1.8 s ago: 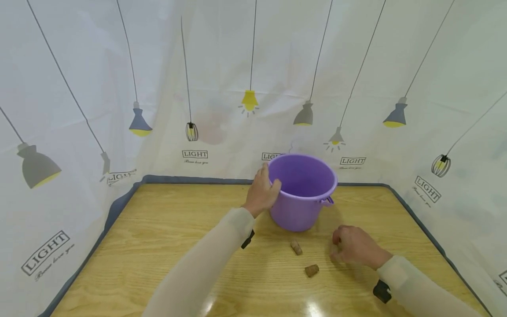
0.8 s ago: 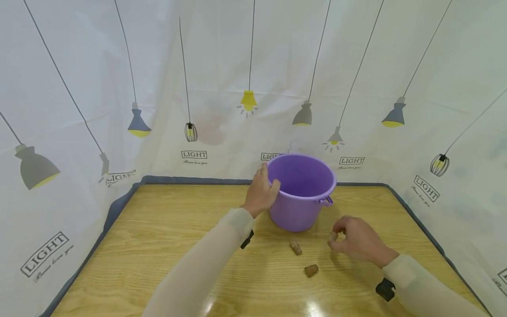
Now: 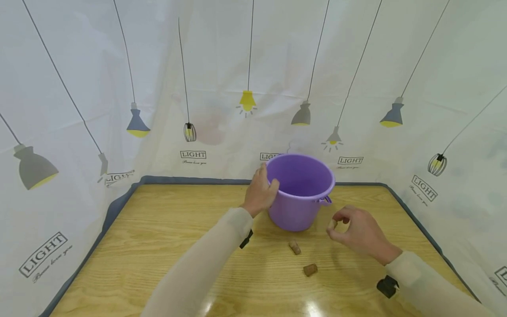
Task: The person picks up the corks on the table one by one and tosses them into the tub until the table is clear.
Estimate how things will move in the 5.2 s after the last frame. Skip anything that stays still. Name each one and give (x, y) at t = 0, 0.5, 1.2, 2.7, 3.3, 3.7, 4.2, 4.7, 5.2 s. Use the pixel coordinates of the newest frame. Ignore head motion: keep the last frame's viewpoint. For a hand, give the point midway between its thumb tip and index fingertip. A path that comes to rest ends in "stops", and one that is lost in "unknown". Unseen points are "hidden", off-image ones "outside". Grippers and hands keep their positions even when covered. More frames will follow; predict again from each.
pale tan cork: (332, 225) (334, 218) (333, 206) (316, 175) hidden hidden hidden hidden hidden
right hand: (327, 223) (329, 217) (329, 205) (314, 176) (311, 175) (312, 175) (315, 178) (314, 185) (316, 196)

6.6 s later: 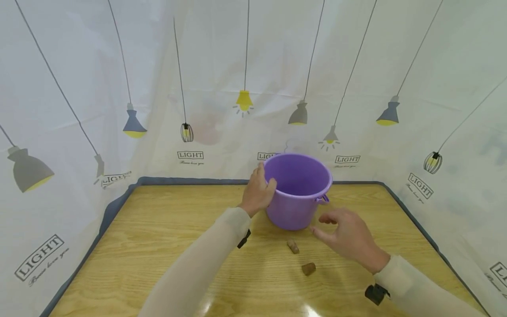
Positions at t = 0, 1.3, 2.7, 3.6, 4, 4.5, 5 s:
dark brown cork: (308, 269) (308, 269) (307, 267) (308, 255) (307, 243) (309, 234) (310, 223)
right hand: (312, 223) (309, 248) (311, 264) (309, 254) (307, 242) (308, 231) (309, 223)

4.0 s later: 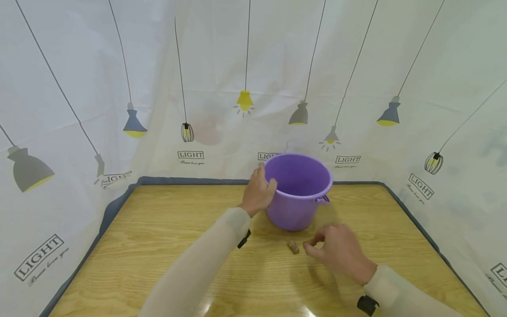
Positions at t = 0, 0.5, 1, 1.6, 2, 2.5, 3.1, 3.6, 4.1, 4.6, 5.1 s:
dark brown cork: (307, 243) (309, 234) (310, 223) (311, 212) (312, 203) (313, 193) (310, 183) (306, 179) (303, 179) hidden hidden
right hand: (307, 242) (309, 231) (309, 223) (308, 213) (310, 205) (311, 195) (307, 185) (304, 181) stops

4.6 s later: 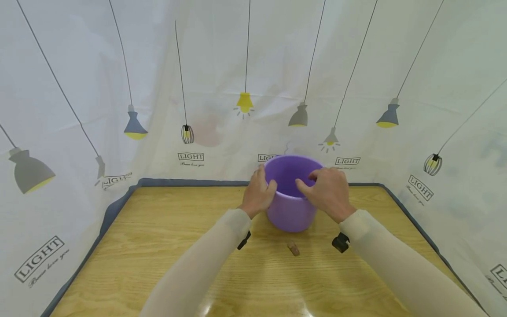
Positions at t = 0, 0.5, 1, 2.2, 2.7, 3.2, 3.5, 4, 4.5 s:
right hand: (301, 180) (301, 180) (301, 185) (302, 202) (300, 212) (297, 221) (296, 227) (295, 233) (294, 240)

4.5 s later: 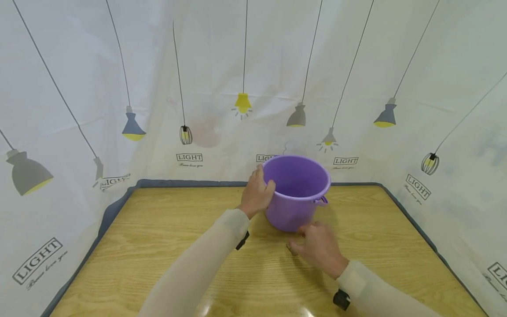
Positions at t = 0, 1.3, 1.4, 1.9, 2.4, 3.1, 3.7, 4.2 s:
light brown cork: (292, 249) hidden hidden hidden (291, 243) (293, 233) (294, 224) (296, 216)
right hand: (293, 240) (295, 244) (295, 244) (294, 244) (296, 243) (296, 236) (295, 226) (295, 217)

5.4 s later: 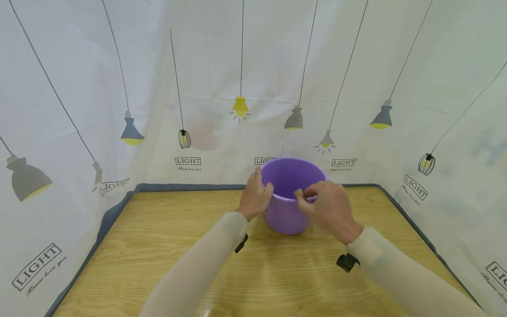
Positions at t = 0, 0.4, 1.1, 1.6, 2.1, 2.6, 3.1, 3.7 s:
right hand: (298, 195) (298, 189) (297, 186) (298, 183) (299, 185) (300, 186) (302, 189) (305, 193)

